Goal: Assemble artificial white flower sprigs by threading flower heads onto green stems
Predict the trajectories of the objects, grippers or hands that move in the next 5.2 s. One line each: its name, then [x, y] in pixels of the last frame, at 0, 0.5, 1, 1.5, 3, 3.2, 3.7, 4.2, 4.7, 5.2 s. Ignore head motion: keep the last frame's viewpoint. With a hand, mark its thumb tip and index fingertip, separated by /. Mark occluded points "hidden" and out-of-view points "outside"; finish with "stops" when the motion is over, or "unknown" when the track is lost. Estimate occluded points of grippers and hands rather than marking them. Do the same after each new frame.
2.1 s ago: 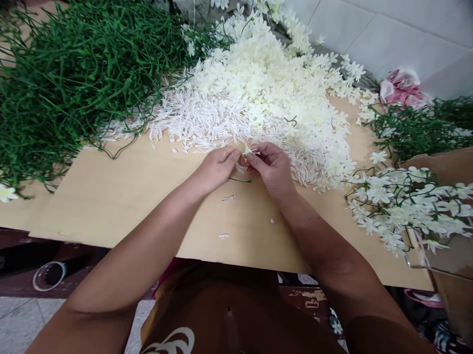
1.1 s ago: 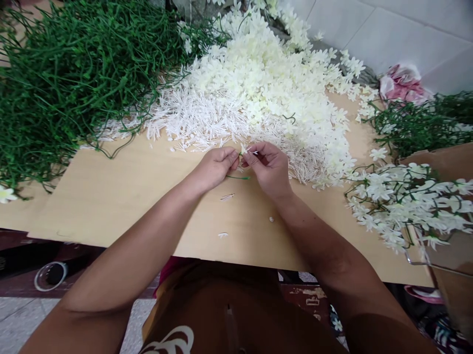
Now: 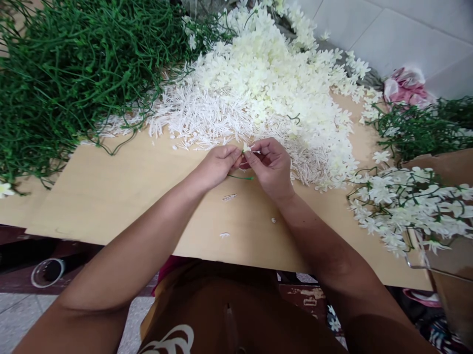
thin green forked stem: [239, 177] [238, 177] [238, 180] [238, 180] [239, 177] [239, 177] [239, 178] [215, 145] [219, 169] [219, 169]
white flower head: [246, 148] [245, 149] [244, 153] [243, 155] [246, 151] [245, 152] [243, 155] [233, 149] [223, 144] [223, 144]
left hand: [247, 150]/[234, 166] [244, 150]/[232, 166] [241, 155]/[236, 169] [241, 155]/[235, 169] [240, 153]/[238, 165] [238, 153]/[237, 165] [238, 157]/[236, 166] [209, 122]/[212, 137] [206, 145]/[210, 144] [219, 115]/[224, 115]
right hand: [244, 152]/[252, 153] [242, 154]/[247, 155] [245, 156]/[247, 158] [247, 158]/[245, 161] [245, 155]/[247, 157] [249, 156]/[246, 159] [250, 158]/[241, 162] [241, 165]/[241, 168] [285, 147]/[284, 149] [294, 145]/[294, 144]

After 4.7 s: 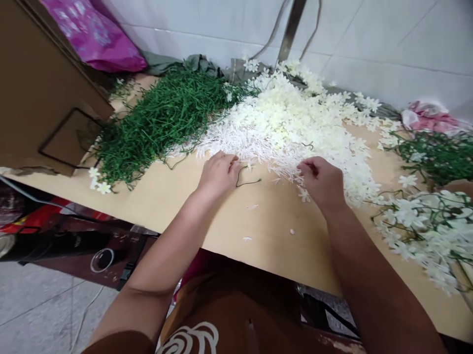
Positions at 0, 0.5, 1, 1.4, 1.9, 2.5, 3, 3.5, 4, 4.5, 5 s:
white flower head: hidden hidden [276, 134] [284, 149] [294, 162] [292, 164] [293, 165] [295, 165] [292, 170] [296, 171] [301, 175]
left hand: [236, 163]/[238, 164] [247, 143]/[250, 142] [276, 134]/[277, 136] [286, 145]/[284, 142] [302, 155]/[292, 156] [295, 161]/[291, 160] [291, 164]/[289, 161] [292, 165]/[291, 163] [295, 172]/[290, 169] [296, 174]/[288, 172] [302, 176]/[295, 173]
right hand: [301, 167]/[300, 168] [308, 165]/[309, 164] [308, 162]/[309, 164] [298, 161]/[299, 163] [298, 163]/[296, 165] [293, 165]/[293, 168] [295, 162]/[294, 167] [298, 162]/[299, 168] [295, 169]/[298, 174] [309, 163]/[298, 166] [311, 171]/[307, 175]

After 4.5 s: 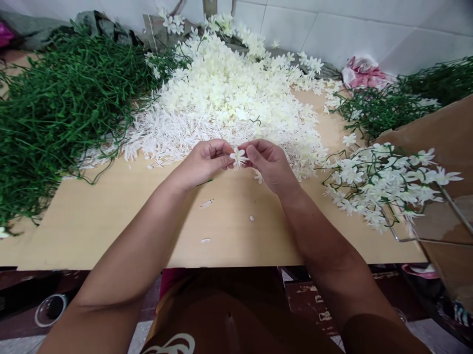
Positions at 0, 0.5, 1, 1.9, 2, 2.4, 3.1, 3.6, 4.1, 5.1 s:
thin green forked stem: [208, 181] hidden hidden hidden hidden hidden hidden [200, 173] [191, 170] [209, 193]
white flower head: hidden hidden hidden hidden hidden hidden hidden hidden [207, 165] [228, 192]
white flower head: [238, 157] [242, 162] [239, 156] [237, 156] [237, 157] [239, 160] [242, 159] [224, 176] [231, 165] [226, 164]
left hand: [239, 161]/[232, 159] [243, 163]/[237, 160] [236, 158]/[232, 158] [234, 160]/[229, 160] [233, 160]/[229, 161] [235, 162]/[232, 162] [220, 169]/[216, 171] [203, 174]/[203, 177] [199, 140]/[196, 158] [227, 157]/[217, 175]
right hand: [245, 147]/[241, 150] [247, 157]/[250, 160] [235, 159]/[242, 162] [230, 158]/[252, 158] [233, 157]/[247, 163] [237, 159]/[248, 164] [241, 162]/[244, 159] [222, 176]/[227, 174] [230, 164]/[234, 164] [226, 164]/[232, 165]

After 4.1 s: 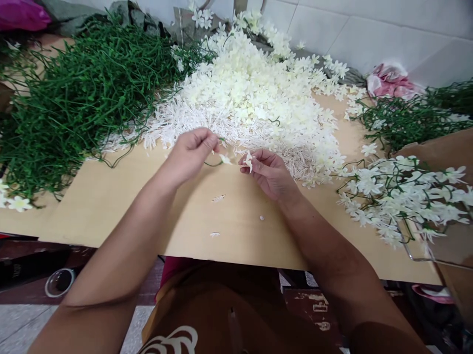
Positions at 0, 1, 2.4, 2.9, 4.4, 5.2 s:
thin green forked stem: [211, 162] [227, 187] [231, 184] [229, 186] stops
white flower head: [225, 159] [241, 189] [246, 182] [244, 185] stops
white flower head: [249, 161] [244, 160] [244, 162] [243, 164] [244, 170] [243, 170]
left hand: [221, 133]/[215, 151] [247, 153]/[233, 170] [245, 154]/[235, 170] [249, 160]/[233, 175] stops
right hand: [250, 161]/[252, 162] [245, 160]/[249, 162] [239, 163]/[248, 165] [240, 167]/[246, 168] [243, 172]/[251, 171] [241, 173]/[249, 171]

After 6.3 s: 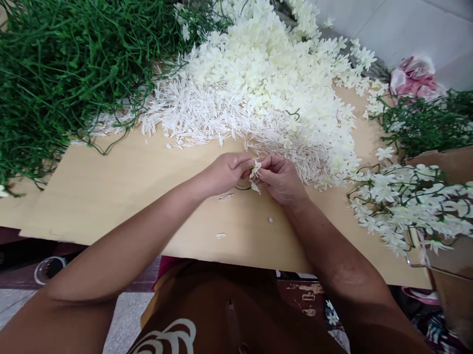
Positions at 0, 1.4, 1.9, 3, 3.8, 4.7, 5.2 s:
white flower head: [256, 168] [256, 164] [255, 168] outside hidden hidden hidden
left hand: [255, 162]/[242, 176] [259, 159]/[242, 173] [256, 167]/[241, 181] [251, 159]/[251, 169] [251, 159]/[250, 168] [252, 159]/[250, 166] [251, 152]/[252, 154]
right hand: [250, 174]/[260, 171] [252, 169]/[256, 168] [249, 173]/[254, 174] outside [271, 138]/[266, 135] [289, 128]/[293, 131] [308, 137]/[319, 136]

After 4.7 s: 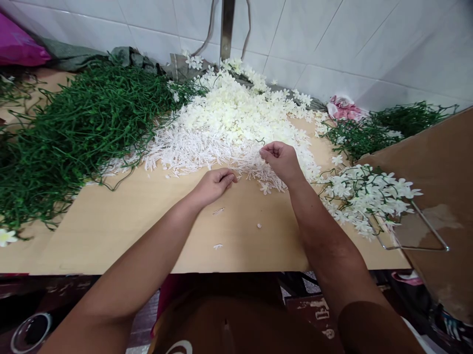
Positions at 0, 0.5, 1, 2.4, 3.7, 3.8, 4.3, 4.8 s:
white flower head: hidden hidden [261, 155] [248, 170] [248, 172] [249, 173] [255, 175] [252, 176]
left hand: [235, 177]/[235, 183] [234, 172]/[236, 174] [259, 156]/[259, 157] [255, 175]/[248, 174] [247, 171]/[245, 172] [247, 173]/[246, 175] [162, 161]/[163, 156] [115, 120]/[117, 132]
right hand: [258, 151]/[262, 153] [272, 156]/[280, 154] [287, 151]/[292, 151] [252, 171]/[253, 175] [251, 173]/[254, 171] [248, 176]/[253, 173] [250, 176]/[256, 174] [247, 177]/[252, 177]

